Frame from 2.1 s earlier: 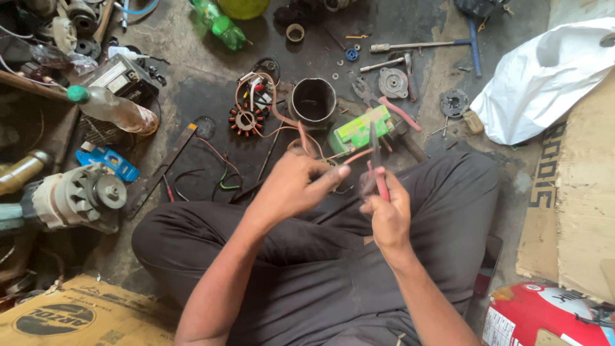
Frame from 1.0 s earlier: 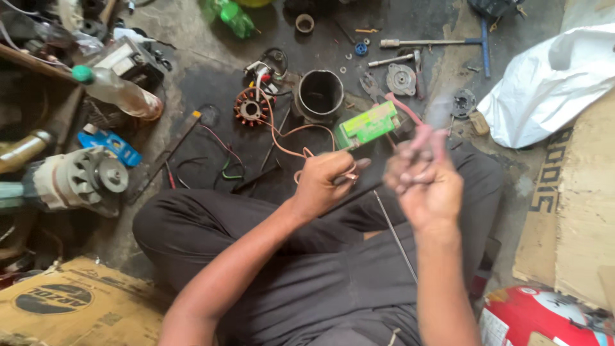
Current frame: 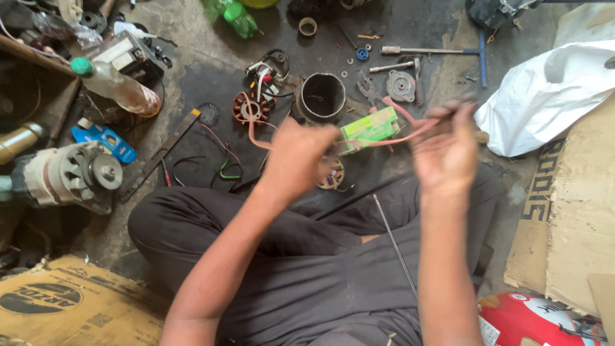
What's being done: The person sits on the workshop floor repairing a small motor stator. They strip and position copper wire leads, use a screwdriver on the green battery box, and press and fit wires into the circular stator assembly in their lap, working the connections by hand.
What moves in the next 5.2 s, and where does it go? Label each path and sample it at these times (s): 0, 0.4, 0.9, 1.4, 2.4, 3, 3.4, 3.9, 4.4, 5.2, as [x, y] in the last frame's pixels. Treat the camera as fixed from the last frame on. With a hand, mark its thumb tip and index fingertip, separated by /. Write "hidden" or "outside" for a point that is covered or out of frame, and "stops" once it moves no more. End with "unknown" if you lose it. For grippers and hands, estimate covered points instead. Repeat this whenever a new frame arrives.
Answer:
long copper-orange wire: [356, 143] [331, 120] [330, 125] [335, 157] [366, 235] [356, 227] [357, 228] [354, 229] [349, 228] [349, 228]
left hand: [336, 153]/[336, 138] [314, 118]/[321, 107] [321, 149]/[329, 125] [356, 204]/[340, 194] [370, 165]/[374, 140] [356, 149]/[352, 144] [363, 158]/[357, 151] [371, 174]/[368, 170] [372, 174]/[369, 169] [360, 157]/[355, 150]
right hand: [471, 106]/[458, 99] [412, 137]/[413, 130] [412, 130]/[414, 126] [450, 140]/[448, 135] [385, 316]/[376, 314] [373, 153]/[374, 141] [372, 165]/[372, 147] [382, 178]/[389, 167] [383, 180]/[383, 169] [371, 157]/[372, 150]

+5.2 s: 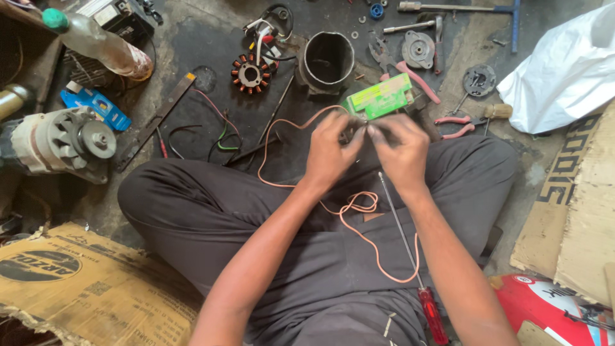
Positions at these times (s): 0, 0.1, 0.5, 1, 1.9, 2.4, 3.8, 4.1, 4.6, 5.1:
long copper-orange wire: [346, 207] [346, 206] [346, 204] [346, 205] [349, 205] [343, 197] [333, 193] [329, 187] stops
long red-handled screwdriver: [411, 258] [411, 258] [411, 258] [411, 258] [412, 259] [399, 198] [394, 191] [389, 188] stops
left hand: [362, 130]/[357, 122] [363, 128]/[357, 120] [359, 127]/[352, 122] [356, 126]/[351, 119] [358, 109]/[358, 105] [361, 105]/[361, 101] [360, 106]/[360, 102] [358, 105]/[358, 103] [359, 108]/[359, 107] [360, 114]/[358, 113]
right hand: [374, 130]/[376, 123] [372, 125]/[377, 117] [369, 123]/[373, 116] [368, 123]/[372, 117] [435, 327]/[445, 296] [410, 257]/[402, 241] [407, 251]/[420, 235] [405, 248]/[407, 232] [398, 232]/[408, 223] [392, 218]/[399, 222]

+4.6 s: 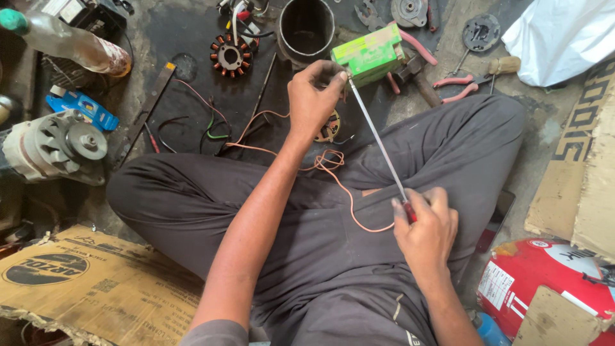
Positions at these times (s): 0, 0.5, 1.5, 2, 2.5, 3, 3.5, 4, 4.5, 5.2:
long red-handled screwdriver: [386, 159] [381, 159] [339, 69] [350, 57] [382, 69] [483, 148] [381, 157] [383, 169] [407, 180] [374, 167]
left hand: [343, 74]/[344, 73] [345, 81]/[344, 81] [342, 87]/[339, 83] [341, 87]/[329, 83] [339, 88]/[344, 71] [341, 91]/[348, 79] [343, 93]/[344, 70] [342, 92]/[340, 78] [342, 94]/[341, 83] [342, 93]/[342, 85]
right hand: [396, 203]/[407, 192] [389, 188]/[397, 192] [353, 89]/[358, 77] [356, 82]/[365, 71] [363, 81]/[381, 70] [480, 165]/[495, 124] [394, 189]/[391, 160] [395, 187]/[382, 168] [414, 234]/[408, 194] [382, 222]/[390, 194]

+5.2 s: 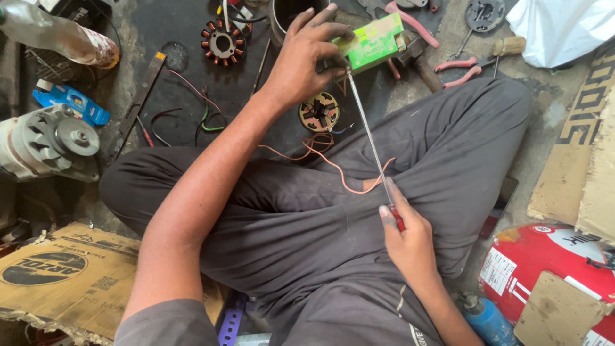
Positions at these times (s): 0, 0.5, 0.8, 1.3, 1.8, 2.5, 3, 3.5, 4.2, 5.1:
left hand: [341, 77]/[340, 68] [339, 71]/[342, 60] [341, 66]/[336, 54] [340, 64]/[334, 51] [338, 63]/[332, 49] [337, 65]/[334, 48] [336, 64]/[336, 45] [335, 62]/[333, 38] [336, 62]/[335, 40] [332, 75]/[337, 46]
right hand: [384, 210]/[392, 181] [392, 208]/[403, 190] [384, 230]/[390, 194] [388, 229]/[392, 200] [392, 227]/[395, 199] [400, 214]/[421, 197] [389, 210]/[390, 198] [406, 199]/[382, 209] [398, 200]/[391, 195] [383, 207]/[387, 185]

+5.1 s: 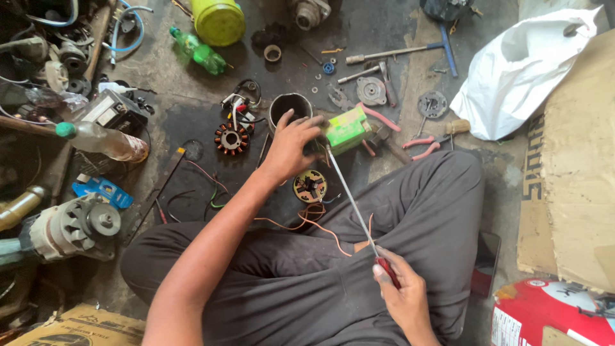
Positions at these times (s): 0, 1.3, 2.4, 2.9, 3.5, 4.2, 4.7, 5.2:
long copper-orange wire: [307, 216] [307, 216] [346, 195] [347, 177] [388, 160] [368, 162] [366, 164] [371, 164]
long red-handled screwdriver: [363, 223] [386, 301] [402, 293] stops
round motor stator with brush plate: [309, 186] [309, 186] [312, 183] [314, 179] [335, 181] [362, 190] [360, 188] [350, 181]
left hand: [320, 159]/[322, 138] [317, 162]/[326, 144] [307, 184]/[297, 164] [317, 195]/[305, 158] [350, 196]/[323, 167] [386, 194]/[346, 177] [376, 197]/[349, 168] [369, 186]/[333, 164]
right hand: [377, 269]/[378, 248] [427, 329]/[421, 316] [383, 135]/[383, 130] [410, 141]/[408, 139] [427, 140]/[433, 139] [392, 149]/[394, 153] [384, 158]/[381, 156] [380, 158]/[376, 148]

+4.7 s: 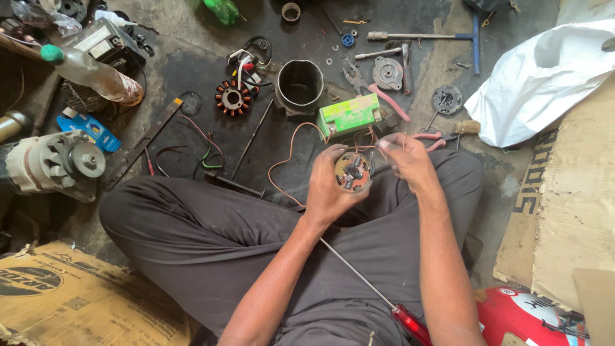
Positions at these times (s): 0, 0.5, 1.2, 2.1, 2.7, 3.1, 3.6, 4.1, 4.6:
long copper-orange wire: [363, 149] [368, 151] [385, 166] [383, 159] stops
round motor stator with brush plate: [352, 172] [343, 163] [311, 159] [315, 158] [303, 159] [298, 155] [302, 154] [301, 156] [297, 160]
left hand: [366, 184]/[345, 150] [362, 172]/[330, 143] [326, 168]/[298, 143] [322, 178]/[305, 137] [283, 157]/[279, 143] [303, 155]/[296, 150] [306, 159]/[298, 153] [302, 156]/[299, 148] [297, 157]/[299, 148]
right hand: [382, 146]/[379, 143] [378, 145]/[376, 135] [456, 172]/[449, 166] [596, 101]/[614, 81] [387, 201]/[388, 193] [313, 170]/[310, 154] [313, 170]/[313, 161] [312, 172]/[310, 162] [310, 172]/[305, 160]

